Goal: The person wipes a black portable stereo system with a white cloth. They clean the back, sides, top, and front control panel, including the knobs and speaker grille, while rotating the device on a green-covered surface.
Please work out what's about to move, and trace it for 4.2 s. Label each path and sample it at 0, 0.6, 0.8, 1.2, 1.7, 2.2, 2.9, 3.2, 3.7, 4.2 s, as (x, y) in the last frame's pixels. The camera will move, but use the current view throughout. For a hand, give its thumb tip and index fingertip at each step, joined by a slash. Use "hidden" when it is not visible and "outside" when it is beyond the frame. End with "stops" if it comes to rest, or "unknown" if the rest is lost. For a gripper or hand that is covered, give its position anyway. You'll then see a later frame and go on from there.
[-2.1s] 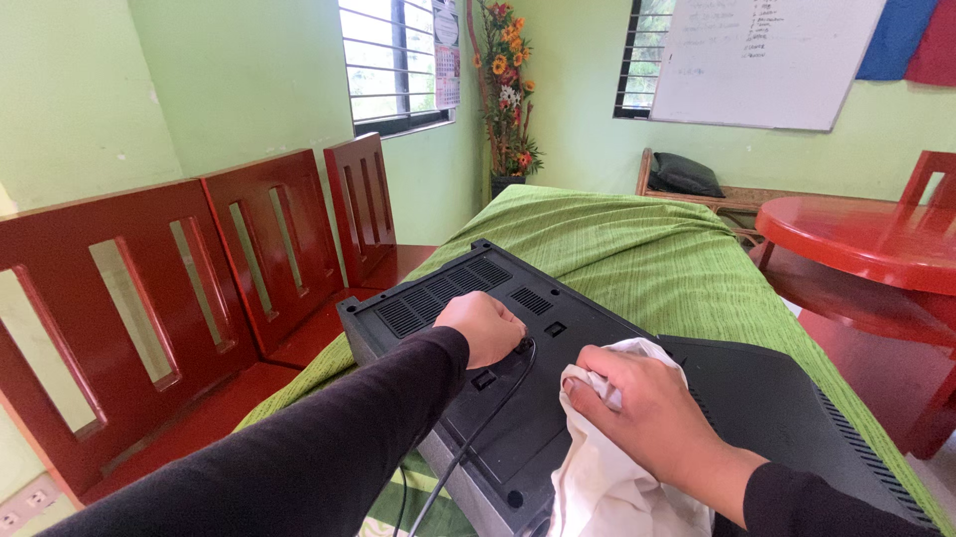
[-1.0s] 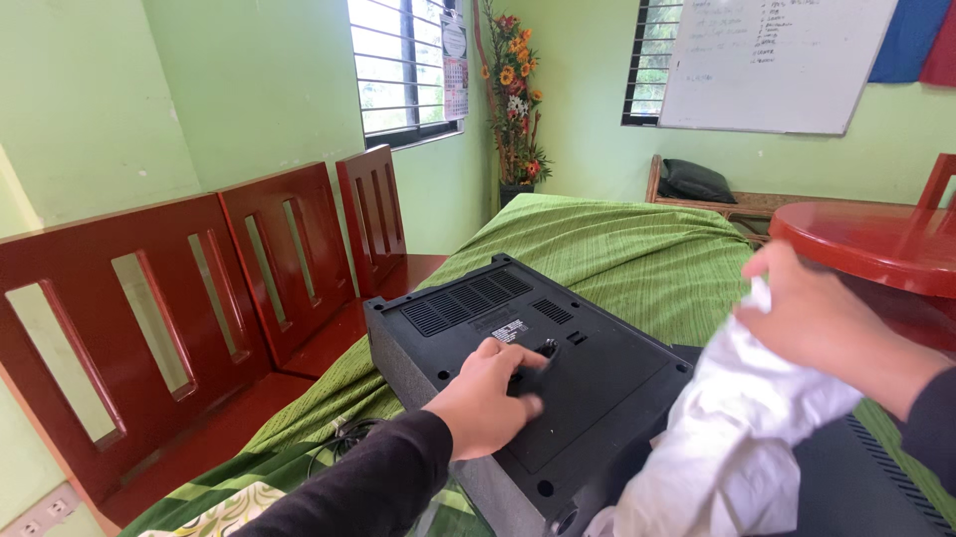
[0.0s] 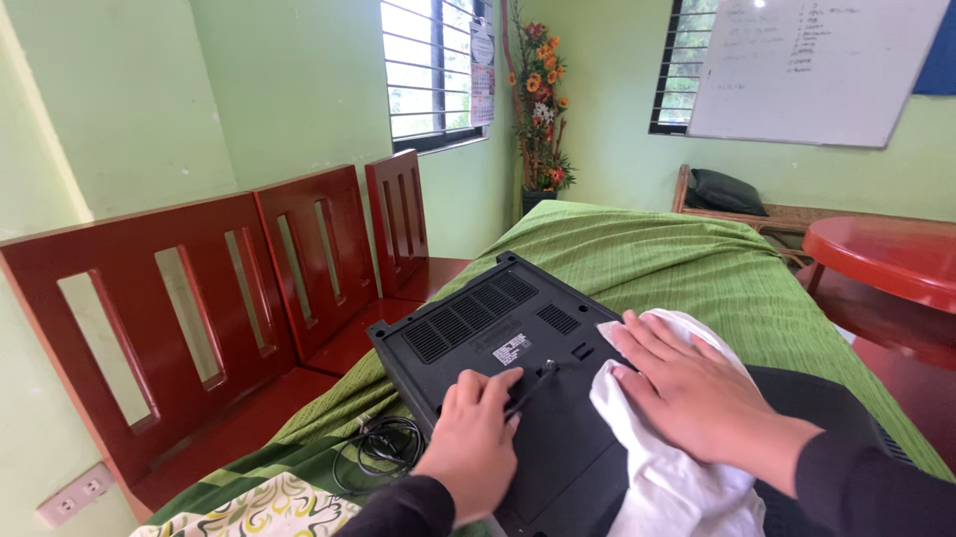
black portable stereo: (538, 388) (537, 386) (534, 376) (533, 381) (537, 374) (547, 378) (539, 377) (545, 383) (501, 385) (466, 378)
white cloth: (675, 440) (667, 421) (647, 392) (678, 406) (681, 430) (671, 461) (699, 456) (708, 454) (681, 422) (596, 435)
left hand: (516, 422)/(517, 372) (510, 430)/(517, 367) (511, 434)/(517, 367) (513, 431)/(515, 369) (512, 434)/(516, 368) (515, 435)/(518, 372) (510, 420)/(514, 365) (558, 418)/(512, 383) (462, 278)/(403, 350) (438, 300)/(397, 329)
right hand: (624, 377)/(616, 325) (585, 348)/(577, 306) (552, 321)/(545, 285) (597, 371)/(588, 315) (599, 465)/(568, 412) (568, 506)/(546, 444) (730, 375)/(686, 393) (714, 393)/(684, 404) (665, 367)/(635, 365) (550, 320)/(532, 356)

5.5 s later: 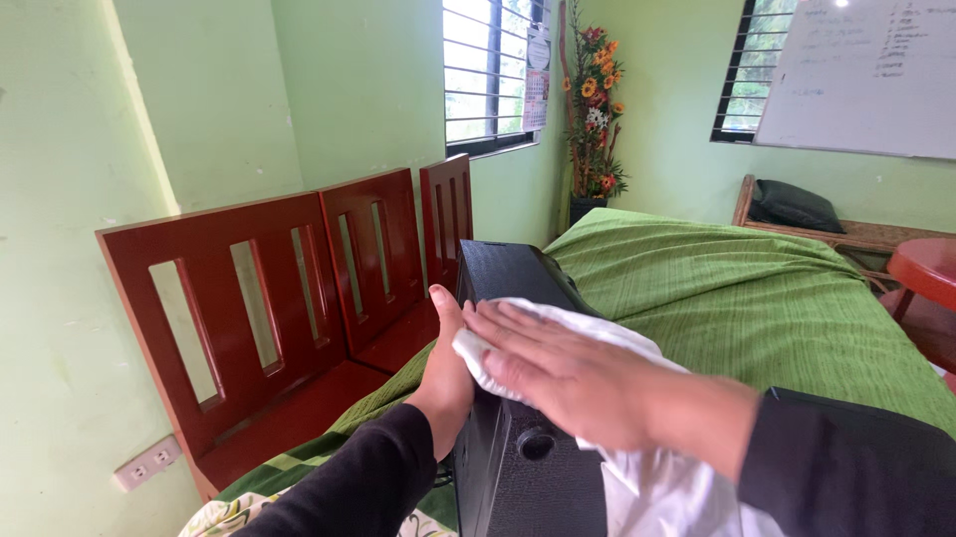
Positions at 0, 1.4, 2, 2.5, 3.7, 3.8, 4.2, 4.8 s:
black portable stereo: (530, 395) (526, 410) (524, 417) (528, 404) (518, 394) (519, 390) (522, 376) (516, 354)
white cloth: (635, 425) (630, 425) (648, 450) (657, 456) (615, 430) (616, 426) (602, 398) (593, 364)
left hand: (438, 292)/(501, 315) (469, 302)/(480, 315) (467, 304)/(504, 327) (478, 311)/(497, 337) (482, 287)/(464, 327) (482, 300)/(464, 340) (482, 340)/(473, 332) (501, 364)/(499, 339)
right hand: (505, 361)/(487, 316) (536, 440)/(506, 354) (532, 424)/(494, 349) (532, 323)/(519, 298) (461, 339)/(437, 310) (456, 319)/(439, 293) (461, 276)/(457, 253) (485, 259)/(486, 243)

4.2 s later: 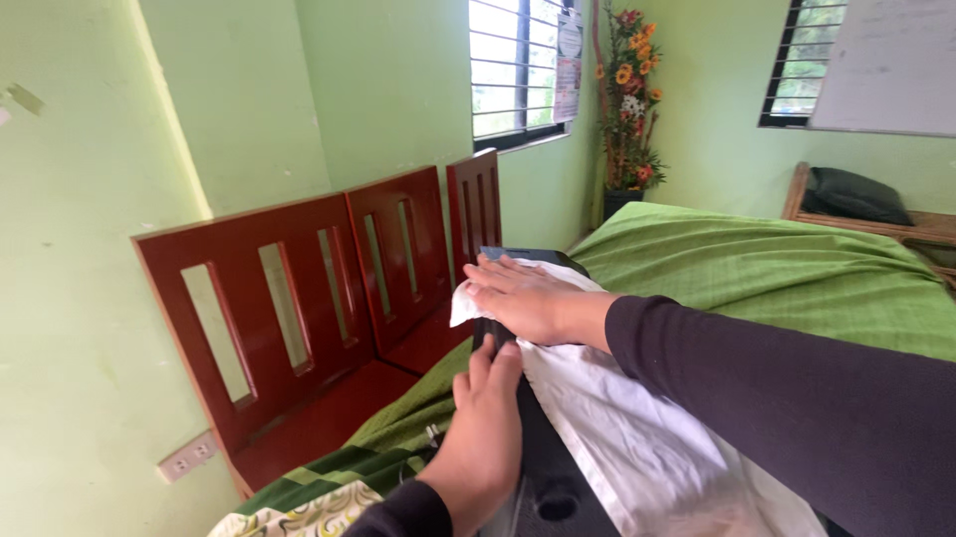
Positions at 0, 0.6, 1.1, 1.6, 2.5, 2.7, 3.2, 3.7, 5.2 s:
black portable stereo: (545, 403) (538, 376) (542, 382) (537, 387) (556, 408) (552, 403) (537, 410) (545, 402) (544, 419)
white cloth: (635, 425) (623, 380) (650, 422) (639, 394) (645, 453) (667, 434) (616, 461) (638, 403) (637, 474)
left hand: (500, 365)/(489, 353) (522, 388)/(518, 359) (502, 353)/(482, 345) (438, 334)/(485, 349) (479, 289)/(490, 324) (457, 288)/(489, 345) (484, 301)/(456, 298) (481, 291)/(458, 313) (487, 302)/(462, 312)
right hand: (475, 292)/(470, 265) (501, 268)/(502, 250) (543, 320)/(555, 282) (494, 366)/(527, 324) (572, 367)/(560, 330) (547, 400)/(553, 338) (510, 378)/(481, 302) (550, 428)/(522, 356) (511, 380)/(484, 309)

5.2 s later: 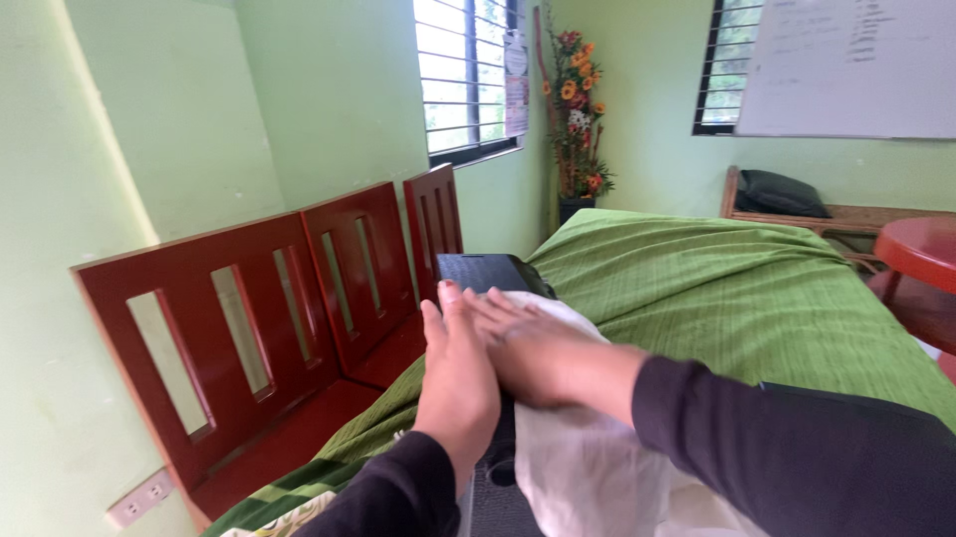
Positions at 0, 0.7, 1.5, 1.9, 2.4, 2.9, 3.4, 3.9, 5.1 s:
black portable stereo: (505, 395) (508, 399) (515, 403) (513, 402) (515, 395) (510, 390) (513, 379) (506, 359) (522, 394)
white cloth: (590, 440) (602, 421) (617, 427) (602, 428) (629, 426) (614, 455) (624, 447) (626, 402) (616, 391)
left hand: (448, 290)/(428, 305) (455, 290)/(435, 312) (449, 292)/(432, 310) (446, 295)/(442, 307) (554, 323)/(495, 281) (573, 352)/(511, 315) (546, 339)/(582, 286) (563, 316)/(530, 269) (442, 286)/(447, 285)
right hand: (475, 364)/(449, 302) (511, 380)/(494, 333) (524, 319)/(513, 293) (517, 387)/(506, 334) (486, 334)/(472, 287) (561, 361)/(540, 320) (546, 346)/(519, 305) (491, 269)/(497, 255) (523, 381)/(495, 340)

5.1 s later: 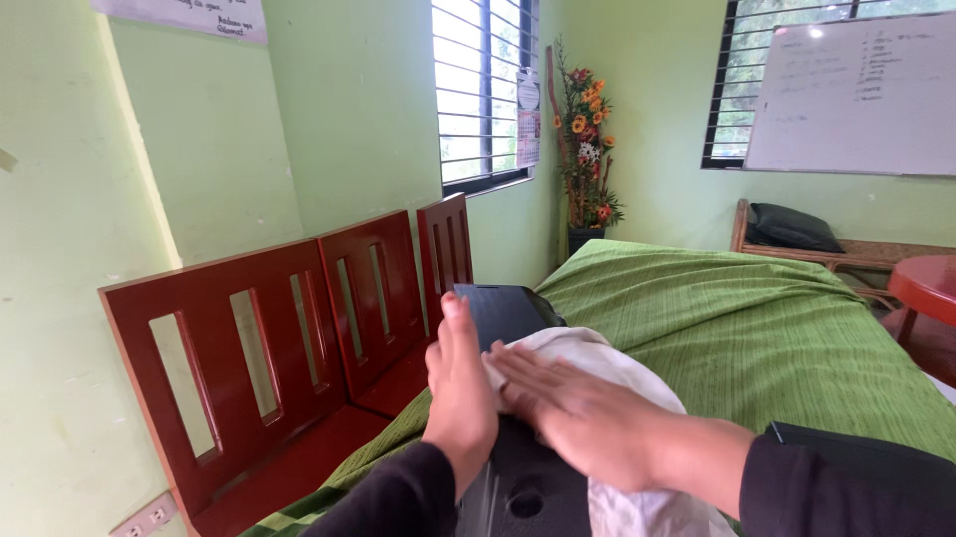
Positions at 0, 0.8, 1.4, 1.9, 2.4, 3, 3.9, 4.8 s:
black portable stereo: (526, 418) (538, 422) (545, 418) (543, 411) (555, 373) (558, 346) (568, 355) (549, 355)
white cloth: (620, 418) (644, 429) (657, 482) (651, 435) (658, 381) (682, 361) (699, 367) (651, 380)
left hand: (450, 308)/(455, 307) (474, 363)/(469, 369) (579, 531)/(457, 379) (521, 376)/(439, 311) (536, 269)/(454, 211) (537, 239)/(458, 196) (543, 249)/(470, 204) (531, 245)/(455, 200)
right hand: (528, 405)/(500, 362) (628, 431)/(583, 386) (681, 399)/(630, 402) (658, 312)/(618, 326) (646, 225)/(606, 231) (705, 182)/(673, 185) (716, 227)/(700, 222) (607, 215)/(598, 181)

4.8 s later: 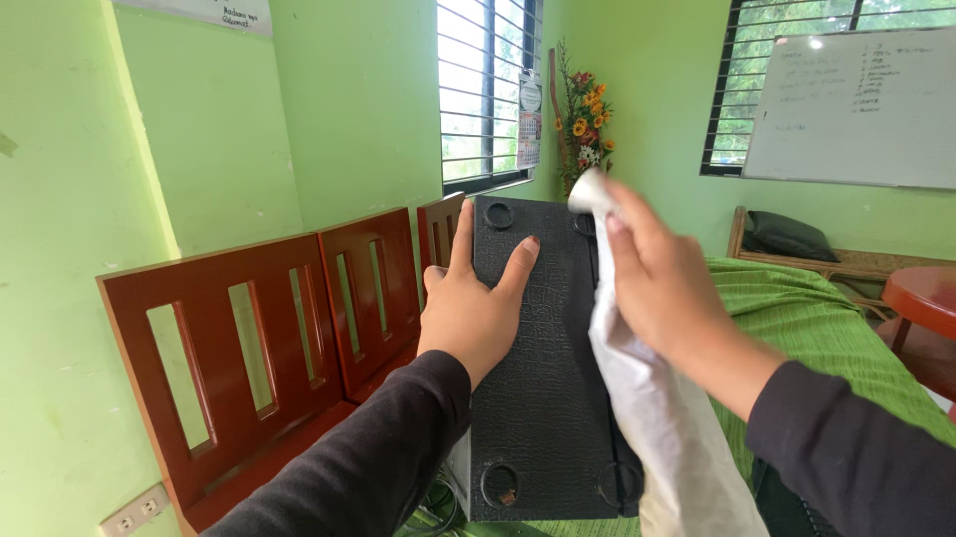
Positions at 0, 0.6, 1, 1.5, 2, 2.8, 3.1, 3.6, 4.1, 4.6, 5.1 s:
black portable stereo: (550, 358) (518, 377) (499, 359) (507, 319) (531, 304) stops
white cloth: (654, 388) (615, 392) (610, 389) (597, 427) (573, 432) (594, 455) (603, 439) (570, 416) (576, 415) (559, 407) (554, 402)
left hand: (534, 245)/(458, 197) (512, 293)/(514, 232) (461, 233)/(462, 221) (460, 208)/(454, 226) (488, 245)/(464, 235) (512, 323)/(497, 252) (487, 255)/(459, 240) (480, 247)/(453, 235) stops
right hand: (613, 216)/(605, 181) (535, 233)/(540, 164) (505, 220)/(490, 160) (543, 295)/(534, 243) (534, 324)/(525, 255) (531, 341)/(484, 309) (558, 283)/(534, 247) (522, 323)/(512, 253) (533, 351)/(514, 316) (507, 406)/(477, 343) (507, 371)/(483, 315)

